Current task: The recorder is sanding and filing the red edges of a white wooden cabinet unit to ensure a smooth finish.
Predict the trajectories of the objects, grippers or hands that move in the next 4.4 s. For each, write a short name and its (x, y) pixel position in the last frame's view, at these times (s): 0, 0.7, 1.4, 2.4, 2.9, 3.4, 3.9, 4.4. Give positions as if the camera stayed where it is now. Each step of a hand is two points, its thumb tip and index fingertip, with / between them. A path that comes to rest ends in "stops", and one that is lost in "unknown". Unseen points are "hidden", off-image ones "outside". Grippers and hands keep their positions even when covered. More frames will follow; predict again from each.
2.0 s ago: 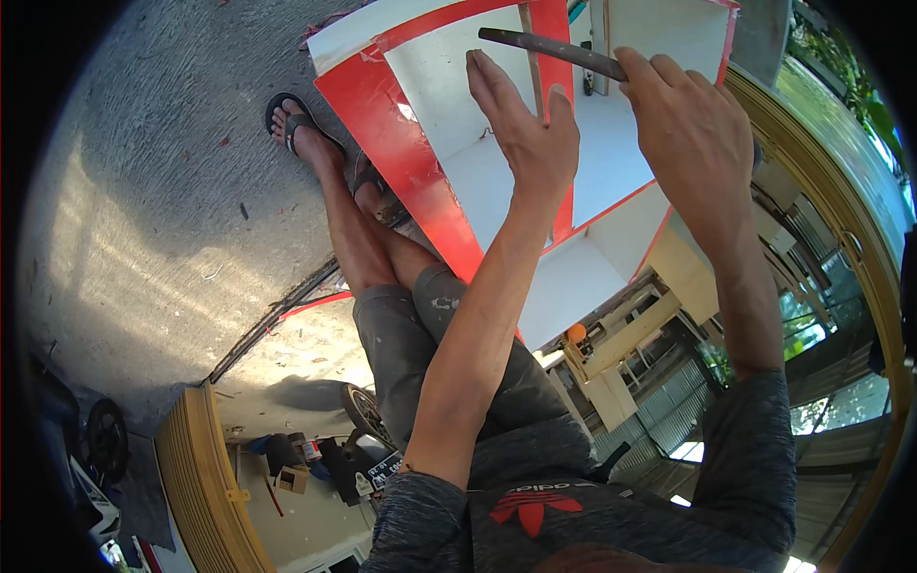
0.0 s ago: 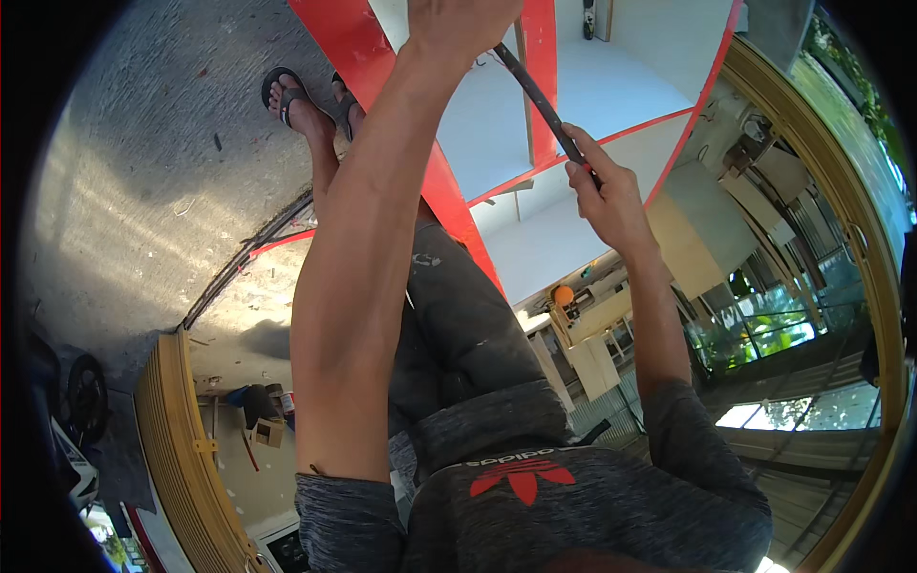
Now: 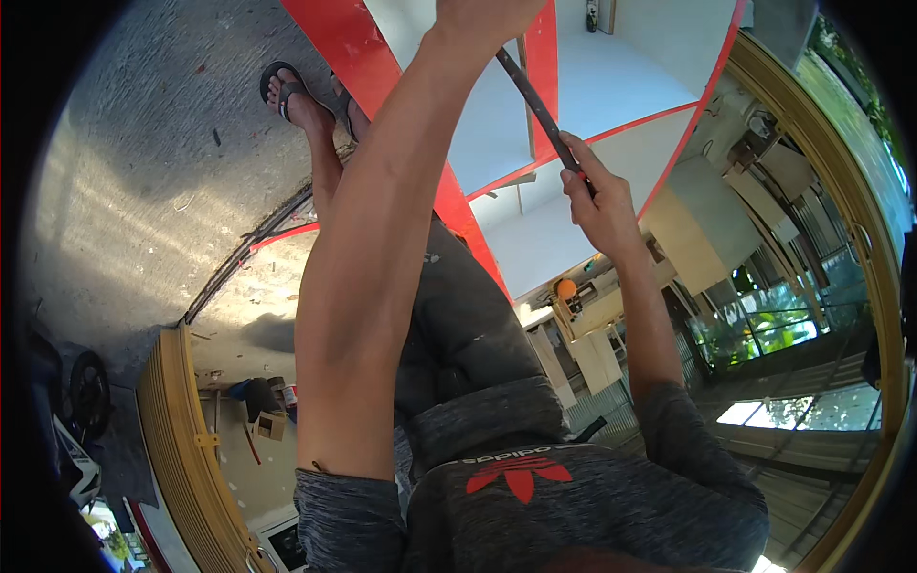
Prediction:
long dark metal file: (542, 115) (551, 269) (534, 251) (340, 263) (334, 228) (354, 233) (434, 278) (434, 278)
reddish-brown sandpaper block: hidden hidden hidden (371, 241) (371, 241) (344, 245) (309, 251) (463, 2)
left hand: outside (549, 171)/(503, 137) (523, 180)/(504, 155) (377, 132)/(400, 112) (428, 84)/(456, 78) (385, 121)/(424, 111) (371, 159)/(395, 129) (577, 17)/(594, 28)
right hand: (567, 177)/(563, 140) (546, 301)/(555, 281) (529, 282)/(540, 262) (266, 225)/(259, 220) (286, 198)/(279, 211) (310, 187)/(304, 185) (298, 260)/(299, 236) (473, 9)/(448, 16)

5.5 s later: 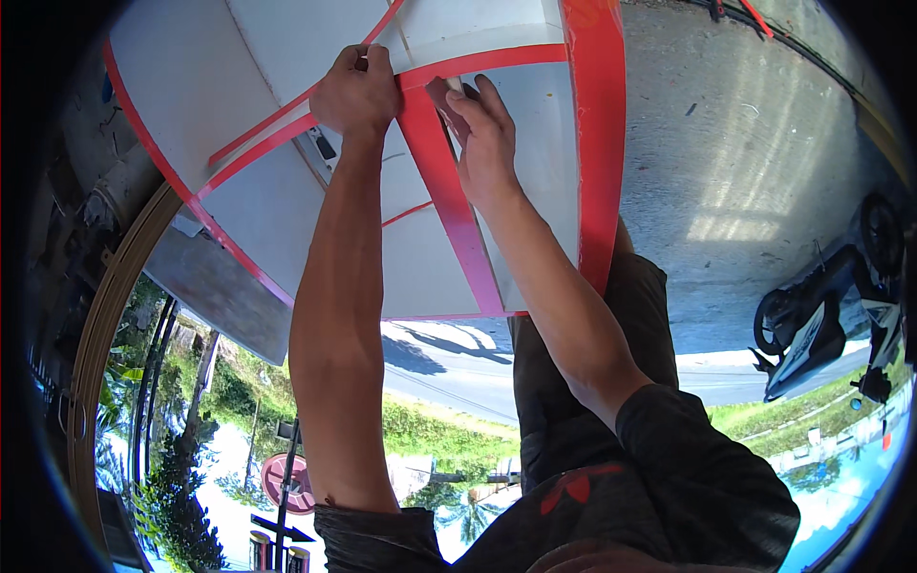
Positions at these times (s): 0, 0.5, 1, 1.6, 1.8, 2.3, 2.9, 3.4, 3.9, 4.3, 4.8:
reddish-brown sandpaper block: (447, 106) (457, 111) (459, 105) (453, 78) (449, 86) (462, 84) (476, 108) (466, 117) (469, 113) (468, 117) (458, 107)
left hand: (374, 49)/(367, 55) (381, 50)/(381, 52) (383, 41)/(378, 50) (390, 27)/(376, 42) (383, 30)/(365, 42) (397, 24)/(380, 41) (400, 33)/(391, 47) (406, 42)/(401, 54) (410, 44)/(410, 54) (404, 50)/(405, 60) (400, 54)/(400, 57)
right hand: (457, 95)/(458, 74) (452, 107)/(455, 104) (442, 111)/(454, 88) (434, 100)/(450, 75) (439, 105)/(453, 79) (449, 102)/(461, 80) (477, 72)/(473, 102) (477, 75)/(473, 106) (498, 81)/(480, 113) (492, 90)/(478, 122) (472, 80)/(466, 119)

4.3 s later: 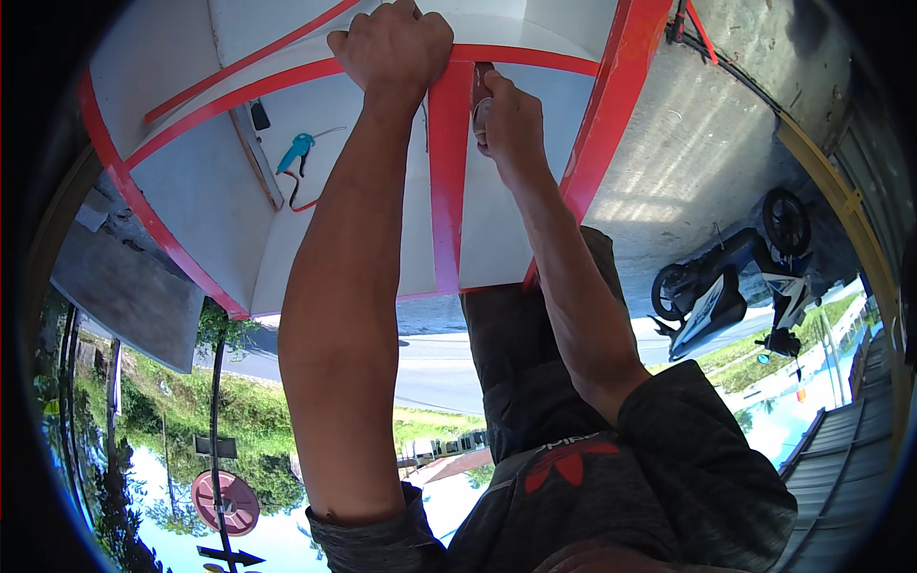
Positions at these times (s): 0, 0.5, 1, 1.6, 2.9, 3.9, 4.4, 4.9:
reddish-brown sandpaper block: (481, 97) (470, 86) (464, 91) (461, 122) (461, 110) (453, 235) (456, 238) (459, 199)
left hand: (420, 16)/(408, 25) (405, 18)/(394, 21) (398, 14)/(390, 21) (391, 5)/(376, 6) outside (426, 154)/(428, 161) (436, 131)/(438, 149) (440, 127)/(437, 143)
right hand: (494, 75)/(467, 102) (482, 62)/(465, 98) (481, 65)/(457, 102) (463, 121)/(448, 127) (455, 122)/(452, 102) (456, 249)/(458, 220) (459, 250)/(450, 240) (463, 217)/(457, 205)

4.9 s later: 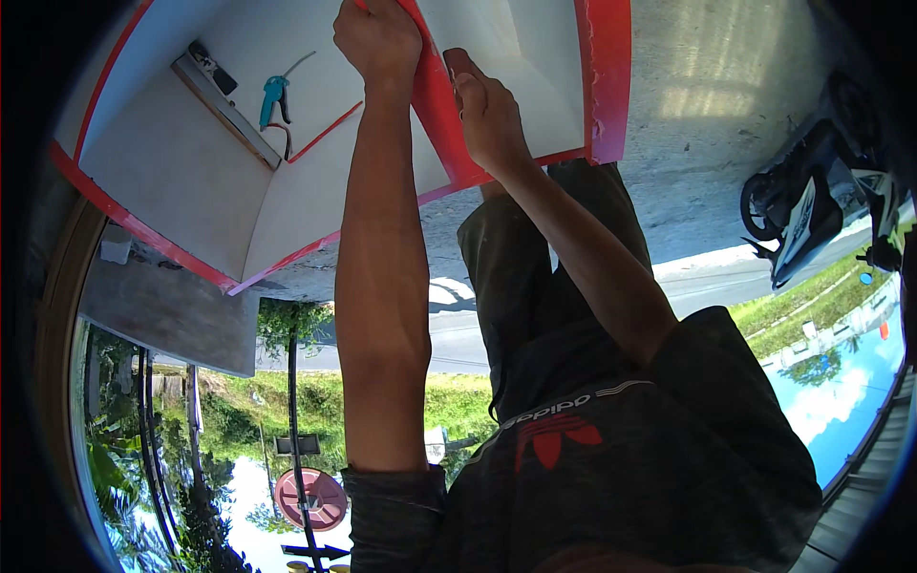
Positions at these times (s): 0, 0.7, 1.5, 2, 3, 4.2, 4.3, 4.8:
reddish-brown sandpaper block: (457, 73) (488, 126) (466, 131) (450, 93) (413, 16) (508, 137) stops
left hand: outside/(391, 7) outside/(383, 13) outside/(378, 16) outside/(386, 8) outside/(392, 26) (476, 131)/(460, 150) stops
right hand: (466, 88)/(461, 87) (491, 130)/(476, 146) (468, 133)/(463, 125) (449, 99)/(441, 94) (423, 19)/(414, 21) (514, 121)/(504, 128) (509, 113)/(497, 125) (510, 94)/(491, 108)

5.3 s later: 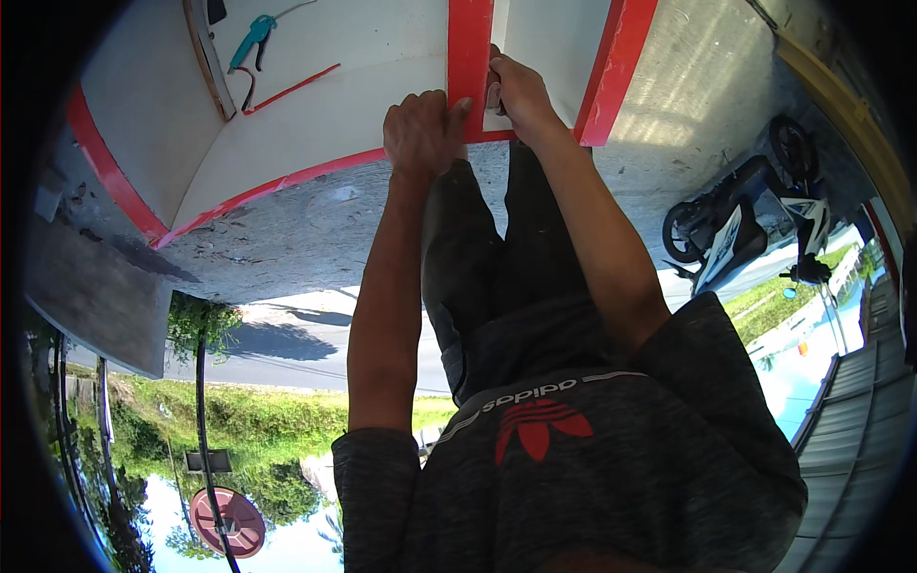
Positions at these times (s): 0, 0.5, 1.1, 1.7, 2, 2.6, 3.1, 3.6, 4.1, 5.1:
reddish-brown sandpaper block: (493, 80) (491, 122) (503, 126) (493, 122) (495, 121) (474, 119) (463, 104) (466, 82) (464, 91) (456, 113)
left hand: (468, 98)/(440, 116) (468, 100)/(440, 121) (475, 100)/(448, 122) (471, 103)/(445, 125) (467, 107)/(440, 128) (450, 110)/(429, 124) (446, 110)/(423, 125) (438, 110)/(413, 127) (430, 110)/(406, 126) (426, 112)/(408, 123)
right hand: (497, 63)/(480, 74) (503, 105)/(481, 126) (512, 108)/(487, 124) (508, 108)/(482, 119) (504, 116)/(476, 114) (490, 111)/(460, 112) (484, 101)/(459, 108) (489, 71)/(463, 94) (474, 88)/(455, 85) (472, 105)/(458, 93)

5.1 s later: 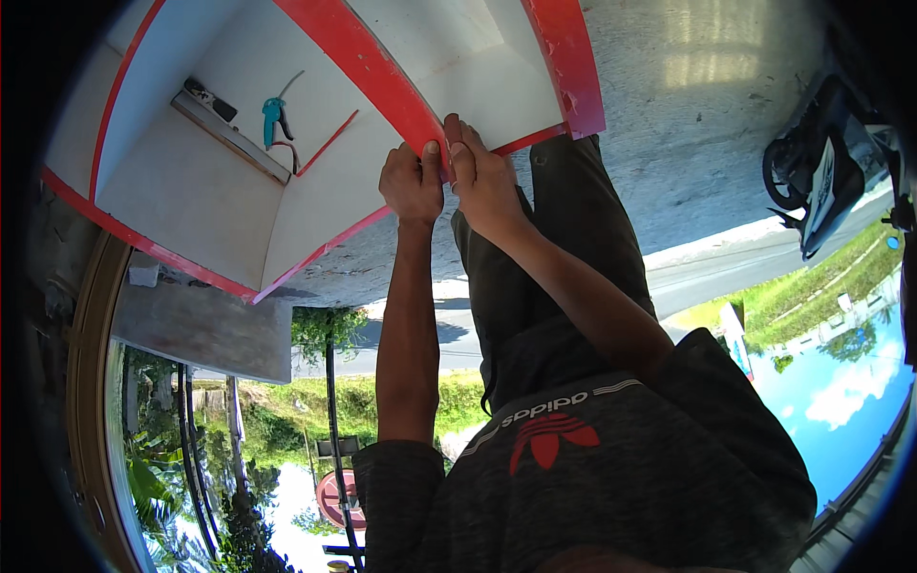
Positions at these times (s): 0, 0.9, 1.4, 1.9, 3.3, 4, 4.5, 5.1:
reddish-brown sandpaper block: (453, 139) (447, 108) (458, 118) (451, 124) (515, 101) (509, 108) (430, 118) (426, 127)
left hand: (434, 141)/(428, 152) (436, 138)/(430, 149) (438, 135)/(432, 145) (438, 136)/(430, 149) (399, 67)/(325, 51) (472, 137)/(412, 117) (352, 188)/(338, 225) (317, 188)/(317, 212)
right hand: (461, 129)/(452, 116) (458, 110)/(451, 106) (459, 121)/(457, 124) (461, 120)/(449, 130) (528, 108)/(510, 89) (518, 104)/(495, 98) (453, 106)/(426, 120) (451, 137)/(429, 127)

